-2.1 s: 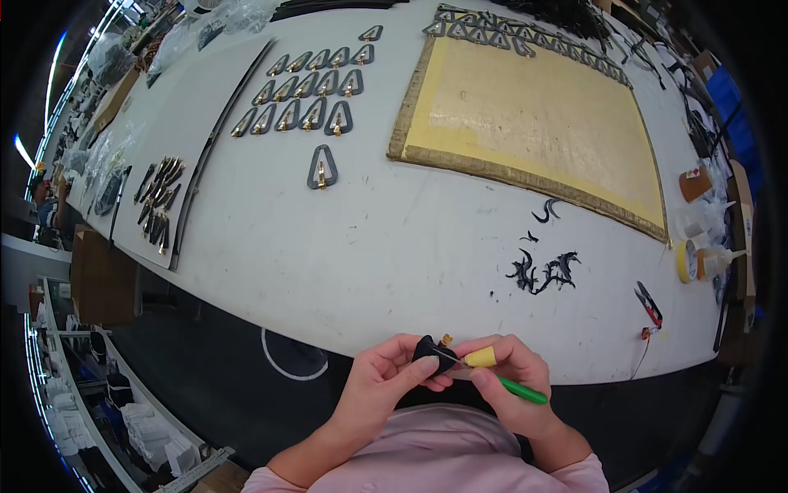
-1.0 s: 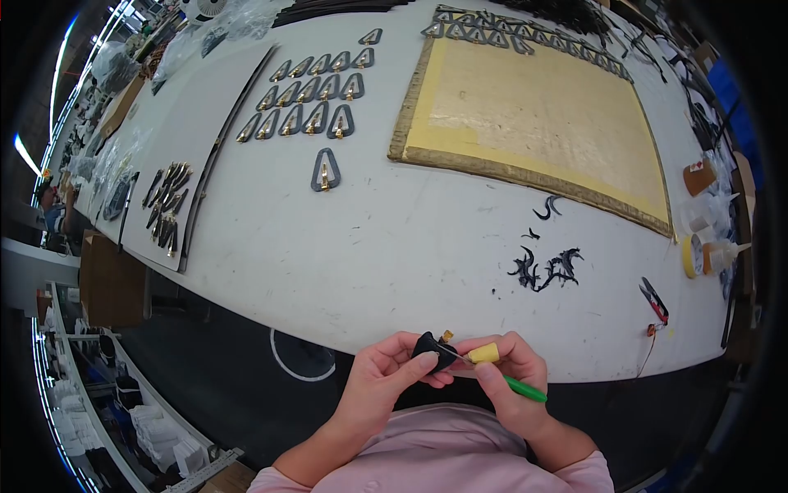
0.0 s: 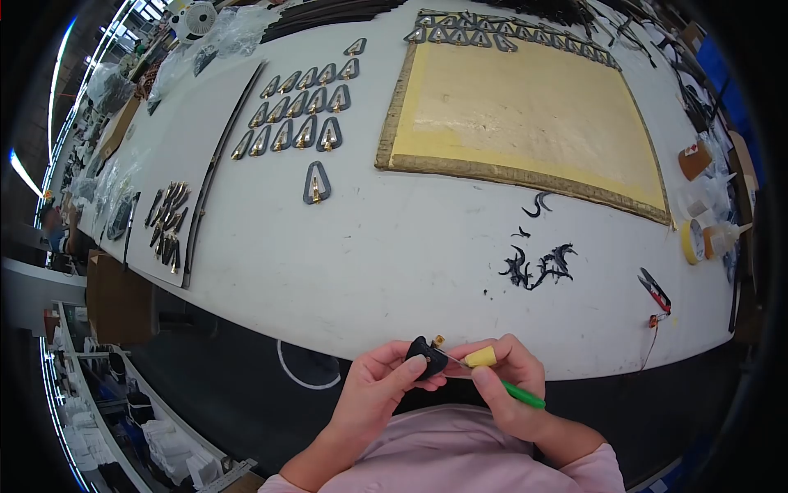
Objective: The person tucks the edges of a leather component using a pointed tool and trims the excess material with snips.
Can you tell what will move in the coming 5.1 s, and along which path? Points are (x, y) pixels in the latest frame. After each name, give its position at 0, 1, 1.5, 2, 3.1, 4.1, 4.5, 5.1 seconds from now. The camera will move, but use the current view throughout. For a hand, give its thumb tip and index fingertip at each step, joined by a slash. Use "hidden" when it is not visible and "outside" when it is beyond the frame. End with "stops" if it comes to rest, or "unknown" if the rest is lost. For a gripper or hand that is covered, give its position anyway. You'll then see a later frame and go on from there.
black leather tab with gold fitting: (427, 356) (421, 362) (423, 364) (416, 363) (426, 364) (419, 364) (422, 367) (385, 372)
green-handled awl: (507, 388) (490, 403) (495, 400) (493, 401) (491, 401) (493, 401) (498, 400) (506, 399)
left hand: (416, 360)/(432, 350) (414, 365)/(420, 361) (416, 367)/(424, 359) (404, 365)/(420, 357) (419, 364)/(430, 354) (410, 367)/(418, 355) (413, 368)/(421, 355) (373, 367)/(394, 368)
right hand: (474, 373)/(469, 363) (465, 386)/(459, 377) (469, 385)/(453, 368) (462, 386)/(461, 373) (466, 384)/(458, 366) (470, 386)/(462, 367) (474, 388)/(477, 379) (472, 377)/(467, 357)

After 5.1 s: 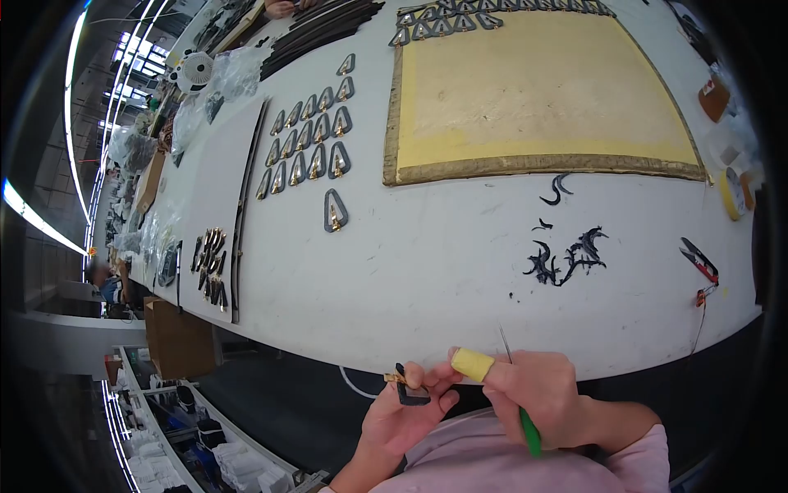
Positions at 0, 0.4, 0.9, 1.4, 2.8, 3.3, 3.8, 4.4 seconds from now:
black leather tab with gold fitting: (405, 389) (467, 367) (471, 397) (548, 380) (368, 345) (506, 331) (500, 340) (486, 337)
green-handled awl: (523, 413) (540, 385) (534, 398) (621, 388) (427, 371) (578, 330) (565, 344) (546, 342)
left hand: (393, 385)/(415, 384) (459, 378)/(457, 364) (463, 393)/(464, 393) (545, 385)/(536, 376) (365, 358)/(365, 339) (506, 340)/(506, 329) (497, 344)/(495, 337) (484, 340)/(485, 331)
right hand: (490, 391)/(478, 373) (488, 374)/(491, 356) (486, 379)/(491, 369) (566, 378)/(579, 359) (406, 345)/(380, 334) (533, 324)/(528, 303) (530, 336)/(526, 319) (514, 334)/(509, 317)

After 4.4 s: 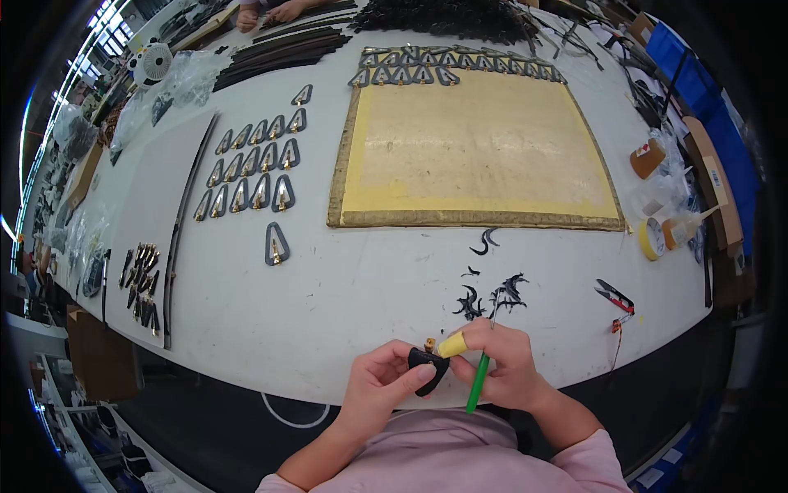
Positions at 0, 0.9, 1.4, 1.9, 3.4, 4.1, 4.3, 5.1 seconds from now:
black leather tab with gold fitting: (428, 366) (424, 358) (441, 362) (439, 344) (431, 318) (426, 328) (424, 332) (426, 323)
green-handled awl: (481, 367) (499, 356) (499, 355) (477, 315) (477, 322) (470, 337) (468, 343) (472, 325)
left hand: (427, 369)/(426, 361) (418, 358)/(419, 358) (436, 370)/(439, 358) (433, 350)/(438, 341) (421, 322)/(414, 310) (413, 327)/(415, 320) (412, 332)/(411, 324) (408, 326)/(413, 312)
right hand: (452, 363)/(449, 349) (459, 354)/(460, 331) (466, 352)/(463, 341) (441, 323)/(442, 316) (442, 325)/(451, 321) (436, 340)/(452, 328) (434, 345)/(453, 332) (436, 331)/(444, 325)

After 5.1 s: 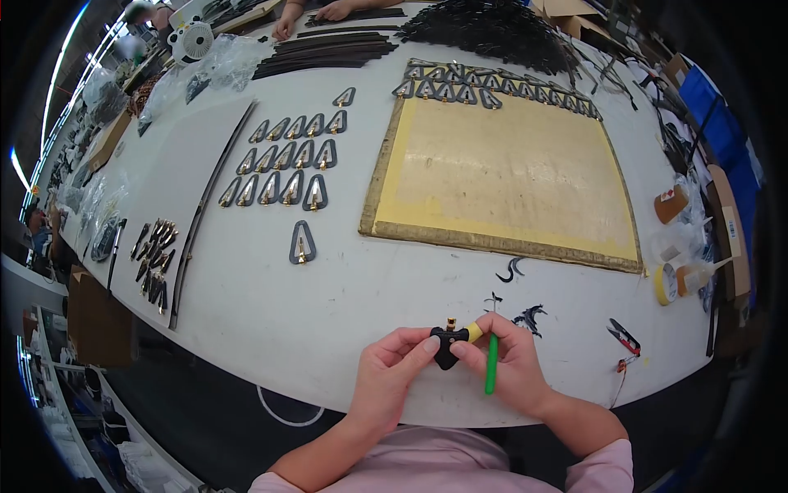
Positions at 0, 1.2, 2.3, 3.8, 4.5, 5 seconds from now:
green-handled awl: (492, 350) (492, 345) (490, 346) (487, 352) (486, 353) (478, 362)

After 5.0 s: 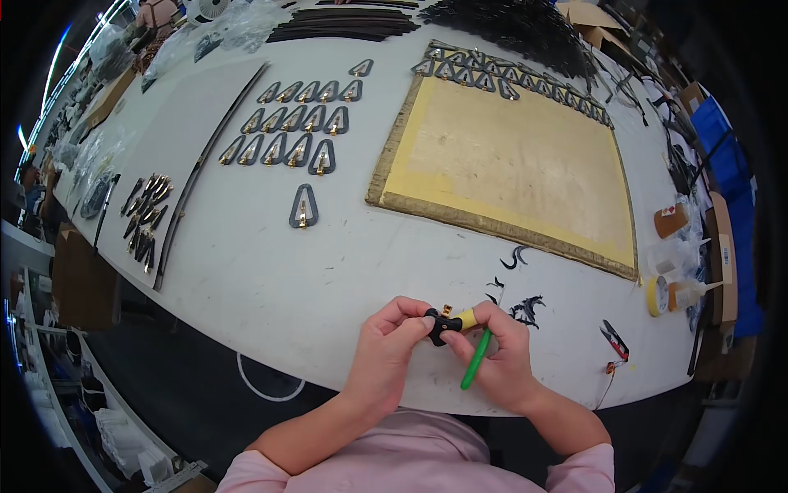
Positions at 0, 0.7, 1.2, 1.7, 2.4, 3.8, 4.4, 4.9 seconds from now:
black leather tab with gold fitting: (442, 324) (450, 316) (440, 324) (448, 316) (447, 315) (435, 321) (433, 321) (425, 321)
green-handled awl: (481, 345) (494, 329) (481, 346) (490, 334) (486, 338) (471, 348) (471, 346) (460, 352)
left hand: (427, 320)/(430, 315) (433, 310)/(441, 302) (427, 313)/(430, 310) (441, 314)/(442, 303) (442, 322)/(435, 308) (438, 323)/(425, 321) (433, 326)/(421, 315) (428, 321)/(416, 318)
right hand: (446, 337)/(460, 328) (458, 323)/(466, 319) (449, 338)/(460, 330) (455, 327)/(463, 322) (453, 331)/(464, 327) (440, 341)/(462, 340) (438, 339)/(462, 339) (431, 340)/(452, 342)

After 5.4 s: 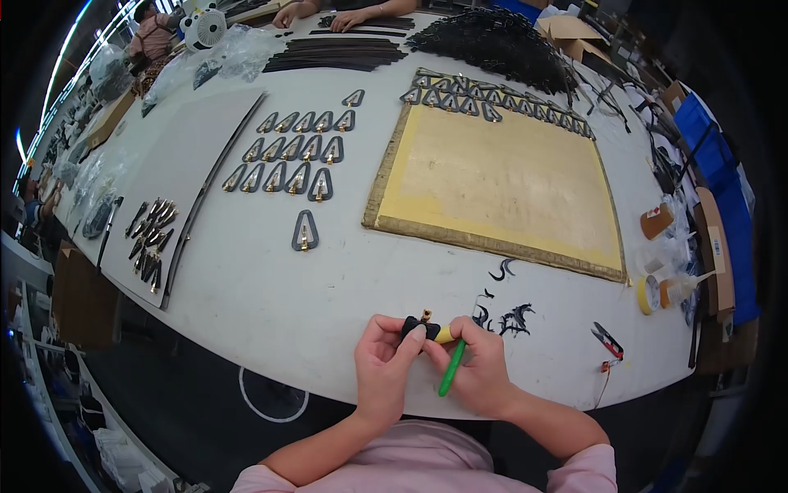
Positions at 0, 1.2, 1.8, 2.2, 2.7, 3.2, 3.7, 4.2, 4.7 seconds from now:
black leather tab with gold fitting: (421, 330) (440, 336) (437, 332) (431, 328) stops
green-handled awl: (457, 354) (546, 345) (510, 354) (498, 353) (494, 356) (488, 359) (499, 357) (494, 357) (492, 359)
left hand: (418, 331)/(410, 330) (437, 343)/(440, 335) (438, 337)/(437, 330) (431, 333)/(432, 323) stops
right hand: (428, 347)/(448, 344) (524, 321)/(506, 326) (475, 342)/(484, 333) (463, 351)/(471, 331) (463, 347)/(471, 331) (461, 344)/(470, 331) (471, 342)/(474, 333) (468, 344)/(469, 334) (463, 343)/(471, 331)

